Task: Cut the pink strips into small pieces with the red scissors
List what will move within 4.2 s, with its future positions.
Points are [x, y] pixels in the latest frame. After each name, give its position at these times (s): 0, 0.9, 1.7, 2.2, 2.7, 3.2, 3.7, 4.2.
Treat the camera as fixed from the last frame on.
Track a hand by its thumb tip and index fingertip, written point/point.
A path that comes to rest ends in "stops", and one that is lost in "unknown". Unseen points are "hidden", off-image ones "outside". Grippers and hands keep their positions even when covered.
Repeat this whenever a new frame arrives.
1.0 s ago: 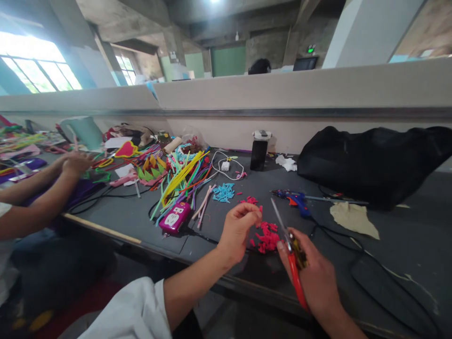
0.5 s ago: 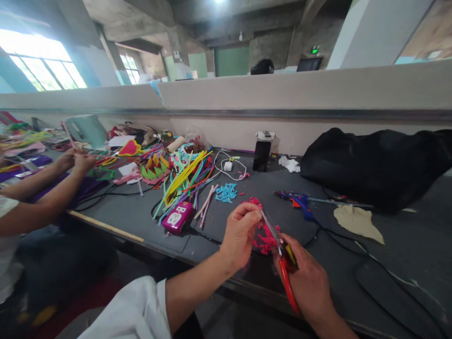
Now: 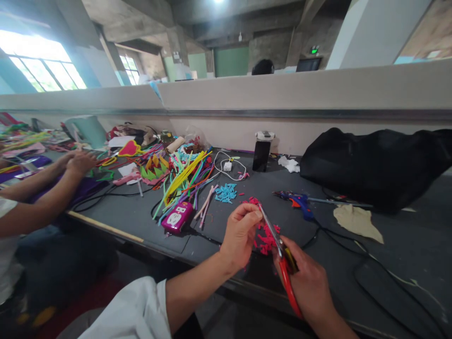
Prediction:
red-handled scissors: [280, 253] [306, 252] [288, 251] [282, 253] stops
small pink strip piece: [261, 213] [285, 246] [262, 213] stops
left hand: [263, 214]/[260, 214] [288, 255]/[286, 255] [264, 215]/[262, 215] [263, 214]/[260, 214] stops
right hand: [279, 254]/[277, 239] [293, 247]/[294, 229] [281, 249]/[284, 234] [280, 253]/[279, 237] [281, 253]/[277, 238] [281, 250]/[279, 239] [279, 254]/[278, 239] [277, 253]/[275, 245]

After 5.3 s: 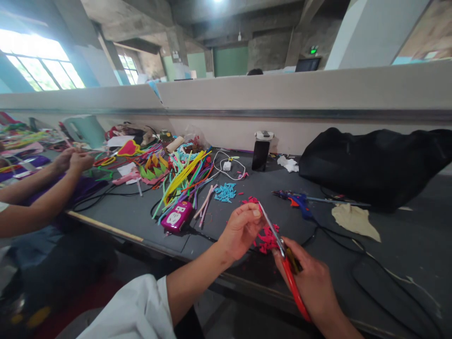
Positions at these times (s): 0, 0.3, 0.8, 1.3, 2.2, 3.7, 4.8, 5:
red-handled scissors: [282, 252] [297, 251] [313, 250] [301, 247] [303, 242] [277, 251] [302, 246] [305, 240]
small pink strip piece: hidden hidden hidden [260, 223] [284, 242] [256, 211] [283, 243] [284, 242]
left hand: [262, 214]/[260, 216] [256, 207]/[256, 209] [256, 217]/[259, 216] [259, 222]/[259, 224] [281, 248]/[282, 249] [259, 211]/[255, 211] [284, 251]/[280, 252] [282, 248]/[282, 249]
right hand: [278, 252]/[276, 241] [285, 248]/[285, 239] [300, 248]/[300, 237] [290, 245]/[290, 236] [291, 242]/[293, 225] [278, 251]/[275, 236] [289, 243]/[290, 227] [291, 239]/[292, 225]

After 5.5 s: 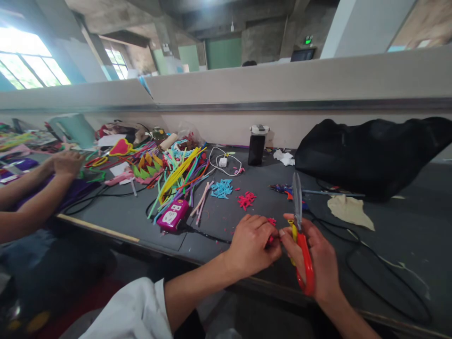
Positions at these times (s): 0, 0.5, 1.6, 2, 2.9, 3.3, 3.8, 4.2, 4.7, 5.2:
red-handled scissors: [299, 231] [294, 236] [275, 243] [275, 242] [296, 235] [301, 236] [275, 244] stops
small pink strip piece: [279, 236] [268, 218] [252, 206] [252, 205] [279, 238] [272, 227] [252, 207] stops
left hand: [275, 239]/[275, 241] [268, 219]/[267, 221] [254, 205]/[253, 208] [254, 205]/[253, 208] [277, 243]/[277, 243] [272, 228]/[272, 231] [253, 205]/[251, 208] stops
right hand: [283, 230]/[286, 219] [283, 234]/[286, 220] [276, 245]/[272, 229] [275, 244]/[271, 230] [286, 236]/[285, 221] [286, 234]/[288, 221] [271, 243]/[272, 228] [271, 244]/[271, 229] [272, 244]/[271, 230] [274, 245]/[269, 233]

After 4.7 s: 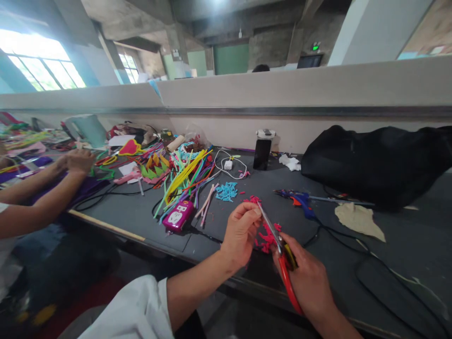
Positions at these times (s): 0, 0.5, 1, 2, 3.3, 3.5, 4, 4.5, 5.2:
red-handled scissors: [280, 251] [281, 252] [308, 243] [313, 240] [279, 253] [280, 254] [277, 253] [278, 253] [319, 256]
small pink strip piece: [260, 211] [260, 211] [278, 230] [280, 229] [259, 211] [259, 211] [259, 211] [258, 210] hidden
left hand: [262, 211]/[259, 212] [261, 211]/[259, 213] [280, 234]/[277, 235] [280, 233]/[278, 233] [261, 210]/[259, 213] [260, 210]/[259, 213] [260, 210]/[260, 215] [260, 210]/[258, 212] [258, 215]/[262, 212]
right hand: [278, 250]/[276, 235] [279, 251]/[275, 238] [291, 241]/[294, 224] [293, 239]/[293, 226] [277, 252]/[275, 236] [277, 252]/[275, 236] [276, 251]/[274, 235] [276, 252]/[273, 239] [308, 254]/[304, 243]

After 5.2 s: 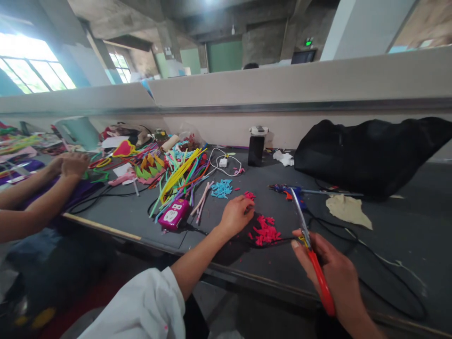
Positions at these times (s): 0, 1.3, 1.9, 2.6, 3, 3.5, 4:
red-handled scissors: [309, 246] [299, 228] [294, 222] [292, 227] [292, 229] [275, 239] [275, 240]
small pink strip piece: hidden [267, 222] [273, 228] [273, 231] [266, 217] [252, 203] [252, 203]
left hand: [252, 211]/[256, 207] [267, 223]/[268, 225] [268, 228]/[269, 230] [271, 231]/[272, 233] [267, 221]/[266, 221] [254, 205]/[251, 205] [255, 206]/[252, 205]
right hand: [298, 244]/[295, 234] [283, 227]/[286, 216] [279, 225]/[281, 214] [279, 226]/[280, 215] [278, 228]/[281, 215] [273, 239]/[272, 225] [275, 240]/[271, 227]

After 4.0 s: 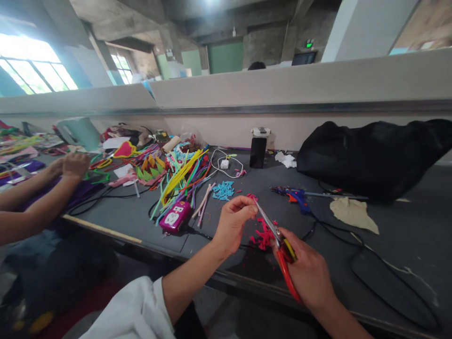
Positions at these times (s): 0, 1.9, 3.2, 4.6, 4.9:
red-handled scissors: [279, 245] hidden [275, 247] [307, 237] [309, 231]
small pink strip piece: [256, 206] [277, 231] [253, 208] [279, 237] [280, 235]
left hand: [258, 209]/[256, 208] [274, 231]/[272, 234] [255, 208]/[255, 210] [278, 242]/[281, 241] [281, 238]/[279, 238]

